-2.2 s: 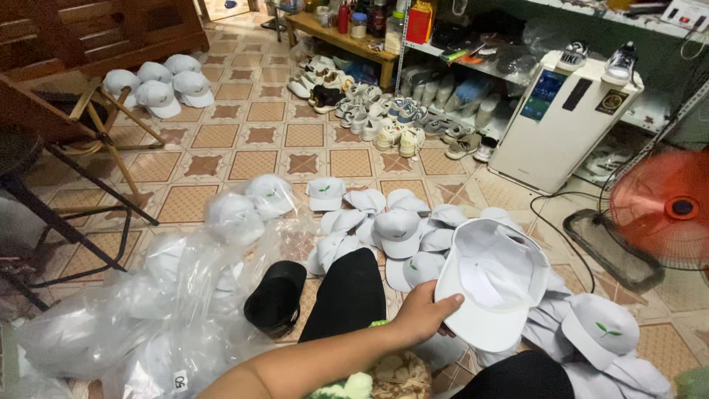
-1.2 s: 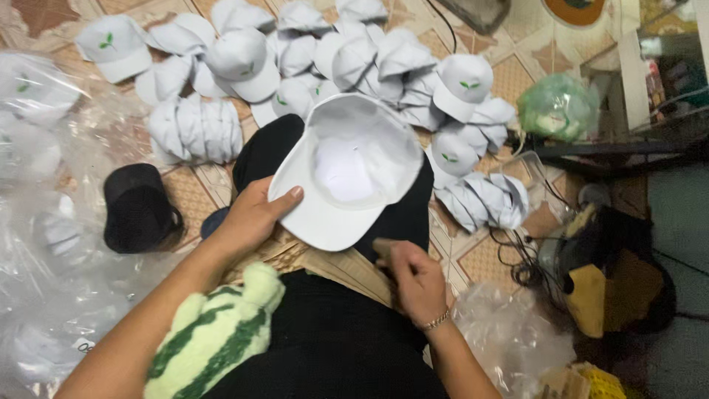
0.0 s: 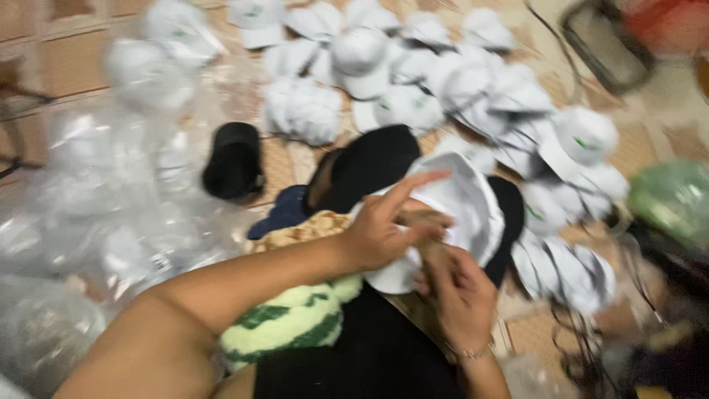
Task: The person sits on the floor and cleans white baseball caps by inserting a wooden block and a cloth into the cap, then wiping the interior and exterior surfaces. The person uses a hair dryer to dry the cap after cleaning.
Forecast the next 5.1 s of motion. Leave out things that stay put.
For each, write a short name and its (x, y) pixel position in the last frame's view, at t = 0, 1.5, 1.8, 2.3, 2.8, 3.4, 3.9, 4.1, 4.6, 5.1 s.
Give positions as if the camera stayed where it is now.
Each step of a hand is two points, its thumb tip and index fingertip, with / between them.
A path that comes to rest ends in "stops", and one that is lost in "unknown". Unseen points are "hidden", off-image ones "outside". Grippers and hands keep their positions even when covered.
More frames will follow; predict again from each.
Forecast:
white cap with green sprout logo: (443, 216) (439, 224) (444, 247) (436, 258) (424, 269) (464, 225) (446, 228) (443, 229) (422, 238) (428, 235)
brown cardboard strip: (432, 246) (433, 205) (428, 233) (412, 261) (398, 270) (418, 256) (437, 243) (435, 244) (424, 245) (423, 246)
left hand: (432, 233)/(441, 187) (411, 214)/(420, 203) (411, 225)/(422, 221) (412, 239)/(416, 232) (408, 248)/(406, 237) (426, 215)/(405, 181) (411, 212)/(409, 177) (411, 205)/(419, 170) (382, 223)/(404, 210) (411, 246)/(411, 219)
right hand: (434, 260)/(434, 245) (442, 226)/(448, 217) (434, 252)/(439, 242) (411, 266)/(416, 254) (397, 284)/(397, 270) (426, 271)/(435, 237) (476, 244)/(526, 235) (473, 244)/(498, 231) (466, 259)/(451, 244) (440, 280)/(442, 238)

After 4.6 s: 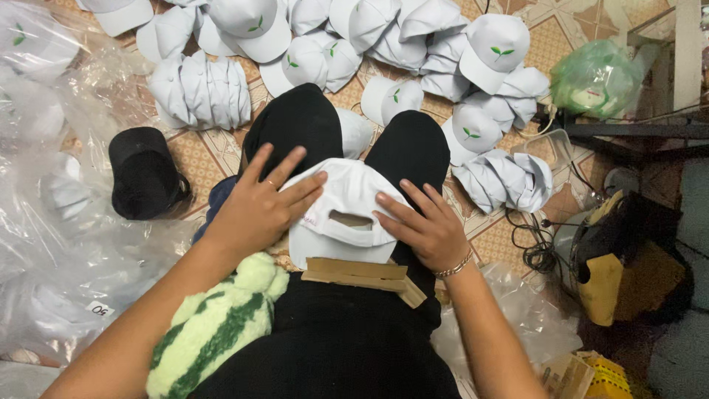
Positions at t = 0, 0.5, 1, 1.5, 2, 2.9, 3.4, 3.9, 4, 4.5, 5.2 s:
white cap with green sprout logo: (346, 213) (350, 210) (350, 211) (390, 201) (350, 234) (375, 187) (381, 250) (563, 221) (581, 237) (471, 260) (469, 255)
white cap with green sprout logo: (472, 131) (472, 131) (472, 131) (472, 131) (472, 131) (472, 131) (472, 131) (472, 131) (472, 131) (472, 131) (476, 147)
left hand: (298, 210)/(319, 189) (336, 226)/(329, 196) (328, 233)/(354, 202) (349, 251)/(365, 214) (285, 151)/(341, 166) (308, 142)/(355, 139) (355, 187)/(383, 193) (363, 172)/(369, 159) (368, 181)/(373, 166) (371, 188)/(374, 177) (359, 193)/(359, 186)
right hand: (396, 221)/(377, 211) (372, 255)/(363, 210) (389, 224)/(410, 205) (342, 297)/(358, 255) (437, 205)/(400, 182) (451, 183)/(407, 157) (475, 212)/(429, 207) (607, 267)/(588, 241) (612, 275)/(600, 254) (495, 277)/(486, 267) (453, 166)/(443, 166)

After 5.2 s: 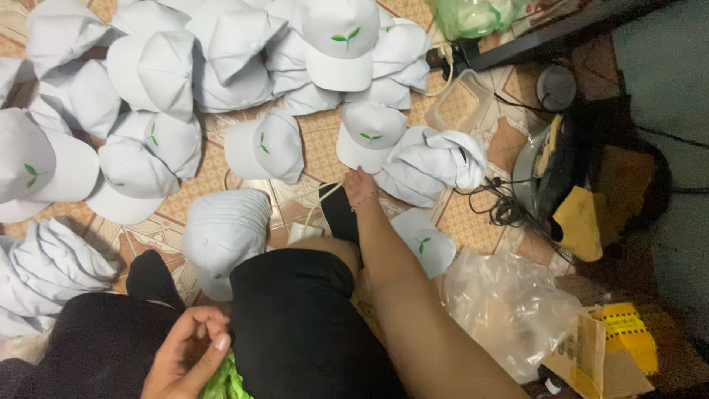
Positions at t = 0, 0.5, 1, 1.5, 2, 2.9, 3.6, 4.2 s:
white cap with green sprout logo: (369, 135) (372, 150) outside outside outside outside outside outside
left hand: (226, 340)/(226, 323) (214, 327)/(208, 316) outside outside outside outside outside outside
right hand: (360, 160)/(351, 163) (380, 187)/(373, 178) outside outside outside outside outside outside

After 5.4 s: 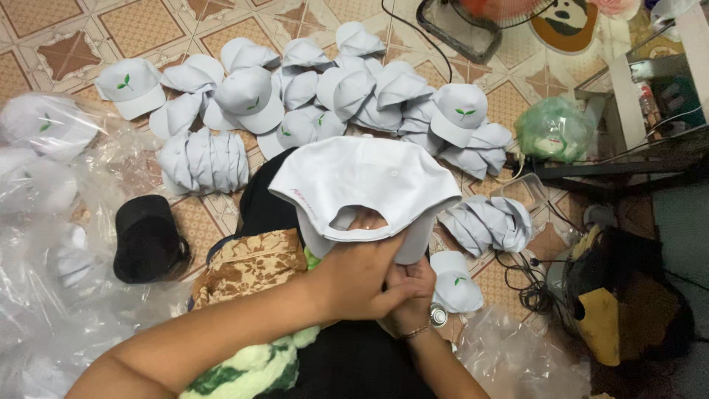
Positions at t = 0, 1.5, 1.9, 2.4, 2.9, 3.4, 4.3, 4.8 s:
white cap with green sprout logo: (366, 194) (358, 211) (385, 200) (364, 228) (349, 309) (436, 270) (425, 174) (425, 174)
white cap with green sprout logo: hidden hidden hidden (324, 188) (324, 188) (324, 188) (324, 188) (312, 196)
bright green cloth: (311, 259) (311, 259) (311, 259) (311, 259) (311, 259) (311, 259) (293, 177) (245, 124)
left hand: (417, 285)/(406, 218) (367, 253)/(367, 230) (389, 255)/(386, 220) (327, 224)/(344, 247) (296, 256)/(292, 262) (333, 225)/(338, 228) (299, 278)/(288, 272) (303, 236)/(292, 227)
right hand: (384, 260)/(389, 244) (380, 269)/(380, 259) (397, 261)/(399, 251) (372, 291)/(373, 270) (403, 255)/(372, 242) (504, 261)/(484, 248) (401, 161)/(401, 149) (308, 213)/(323, 185)

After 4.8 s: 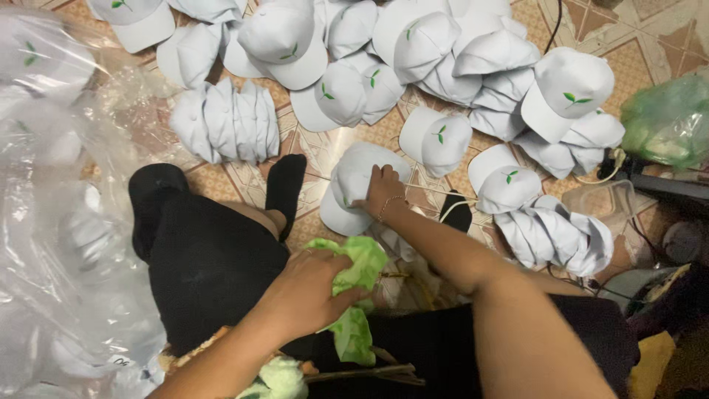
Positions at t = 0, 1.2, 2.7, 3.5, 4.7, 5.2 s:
white cap with green sprout logo: (361, 186) (434, 359) (425, 377) outside outside outside
striped watermelon plush toy: (271, 379) (271, 379) (551, 384) (406, 303) (192, 194) (422, 266)
brown floral patterned cloth: (194, 355) (194, 355) (194, 355) (194, 355) (459, 369) (374, 346)
left hand: (365, 297)/(348, 270) (391, 331)/(399, 273) (347, 364)/(337, 300) (337, 375)/(338, 331) outside outside/(298, 384)
right hand: (354, 205)/(375, 172) outside/(443, 353) outside/(615, 381) (387, 397)/(427, 330) outside/(567, 383) outside/(381, 373)

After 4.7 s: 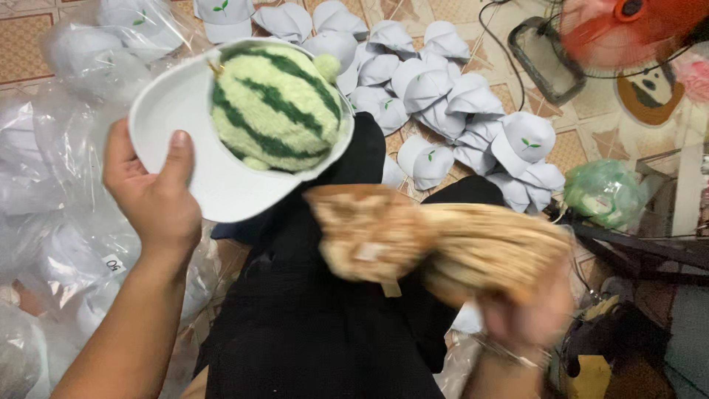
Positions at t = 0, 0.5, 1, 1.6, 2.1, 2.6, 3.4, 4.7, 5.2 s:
white cap with green sprout logo: (227, 131) (348, 206) (351, 246) (358, 249) (355, 248) (359, 251) (349, 253) (377, 259) (312, 152)
striped watermelon plush toy: (275, 107) (415, 207) (413, 221) (421, 230) (420, 220) (422, 236) (410, 235) (434, 242) (348, 106)
brown floral patterned cloth: (432, 244) (378, 247) (391, 255) (418, 253) (412, 245) (404, 261) (391, 251) (411, 251) (340, 140)
left hand: (186, 136)/(170, 120) (338, 235)/(332, 206) (337, 229)/(342, 211) (340, 231)/(342, 214) (334, 234)/(334, 217) (355, 277)/(350, 252) (332, 278)/(336, 240) (348, 254)/(353, 237) (272, 153)/(289, 137)
right hand: (525, 241)/(498, 226) (373, 248)/(382, 224) (362, 255)/(373, 241) (358, 253)/(361, 239) (386, 271)/(406, 238) (390, 308)/(407, 269) (377, 291)/(374, 273) (370, 256)/(372, 240) (502, 268)/(508, 258)

